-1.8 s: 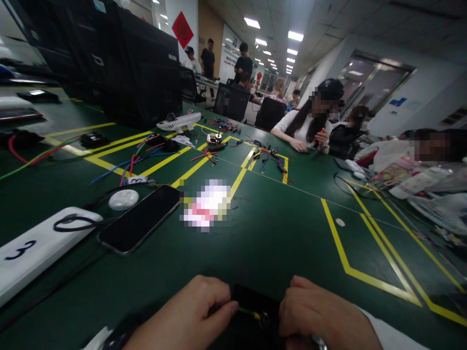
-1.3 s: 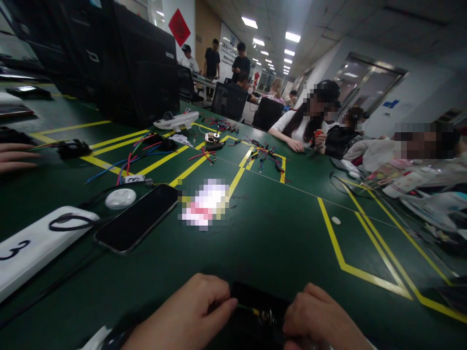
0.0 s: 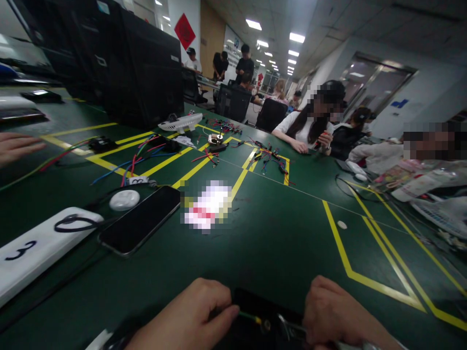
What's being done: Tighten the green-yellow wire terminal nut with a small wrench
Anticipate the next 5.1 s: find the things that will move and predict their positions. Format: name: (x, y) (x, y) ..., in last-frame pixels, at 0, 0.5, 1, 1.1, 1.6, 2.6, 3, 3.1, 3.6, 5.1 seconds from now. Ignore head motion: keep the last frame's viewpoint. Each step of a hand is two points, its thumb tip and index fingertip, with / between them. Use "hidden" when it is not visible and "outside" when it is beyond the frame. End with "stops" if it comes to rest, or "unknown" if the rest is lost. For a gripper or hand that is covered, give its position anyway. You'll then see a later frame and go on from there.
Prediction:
small silver wrench: (314, 339) (311, 349) (311, 349) (317, 347) (323, 329) outside (317, 336) (316, 336) (322, 347) (333, 334)
right hand: outside (278, 335)/(290, 348) (283, 346)/outside (290, 349)/outside (298, 331)/(303, 344) (282, 344)/outside (287, 341)/(296, 348) (286, 342)/(296, 348) (299, 346)/outside outside/(315, 348)

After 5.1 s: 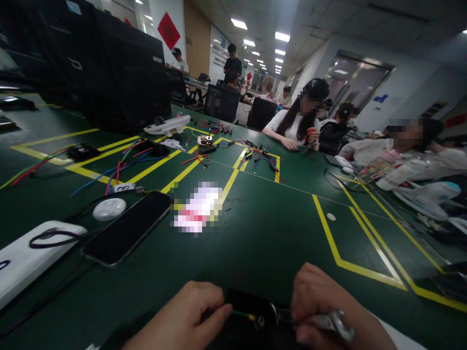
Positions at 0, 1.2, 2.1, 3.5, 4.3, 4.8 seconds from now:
small silver wrench: (317, 320) (301, 342) (300, 349) outside outside outside
green-yellow wire with ring terminals: (242, 314) (240, 314) (240, 315) (243, 314) (239, 316) (241, 304)
small metal terminal nut: (260, 321) (261, 319) (262, 322) (271, 323) (271, 322) (266, 321)
left hand: (231, 306)/(216, 330) (230, 305)/(214, 331) (230, 308)/(214, 335) (230, 298)/(228, 311) (227, 299)/(224, 294) (227, 295)/(232, 286)
right hand: (298, 341)/(302, 336) (275, 339)/(282, 347) (282, 332)/(279, 342) outside (281, 343)/outside (284, 349)/outside

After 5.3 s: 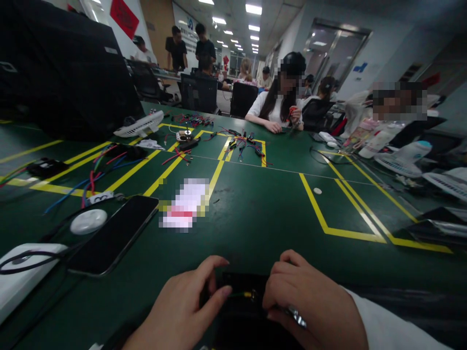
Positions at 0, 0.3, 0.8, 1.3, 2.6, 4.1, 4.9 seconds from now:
small silver wrench: (290, 312) (297, 290) (288, 315) (294, 296) (299, 311) (287, 309) (304, 312)
right hand: (274, 310)/(271, 320) (282, 296)/(282, 301) (272, 312)/(273, 314) (283, 302)/(277, 301) (281, 307)/(285, 313) (277, 311)/(273, 309) (289, 308)/(290, 315)

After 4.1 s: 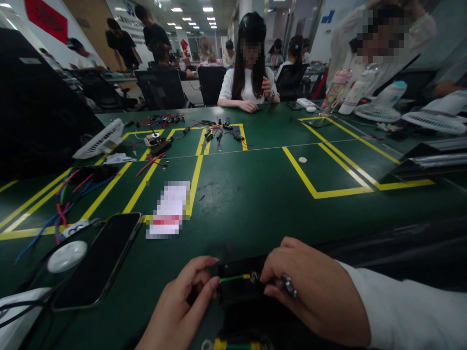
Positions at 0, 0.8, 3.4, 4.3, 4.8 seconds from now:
small silver wrench: (280, 283) (293, 283) (287, 278) (267, 274) (286, 270)
right hand: (271, 287)/(266, 286) (279, 283)/(280, 289) (267, 282)/(272, 285) (265, 284)/(262, 289) (270, 279)/(270, 280)

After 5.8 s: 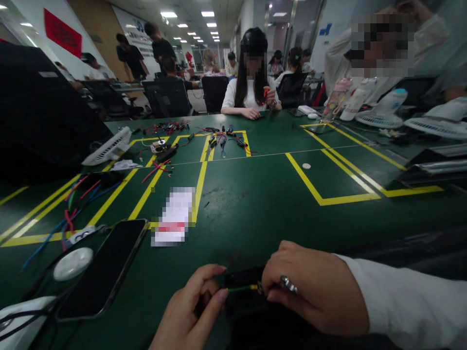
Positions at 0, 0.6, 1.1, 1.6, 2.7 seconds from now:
small silver wrench: (282, 284) (300, 289) (291, 290) (288, 272) hidden
left hand: (223, 287)/(225, 272) (222, 287)/(224, 271) (222, 287)/(226, 272) (221, 287)/(222, 271) (215, 282)/(216, 270)
right hand: (273, 297)/(268, 300) (284, 293)/(285, 299) (277, 299)/(274, 302) (278, 289)/(275, 296) unknown

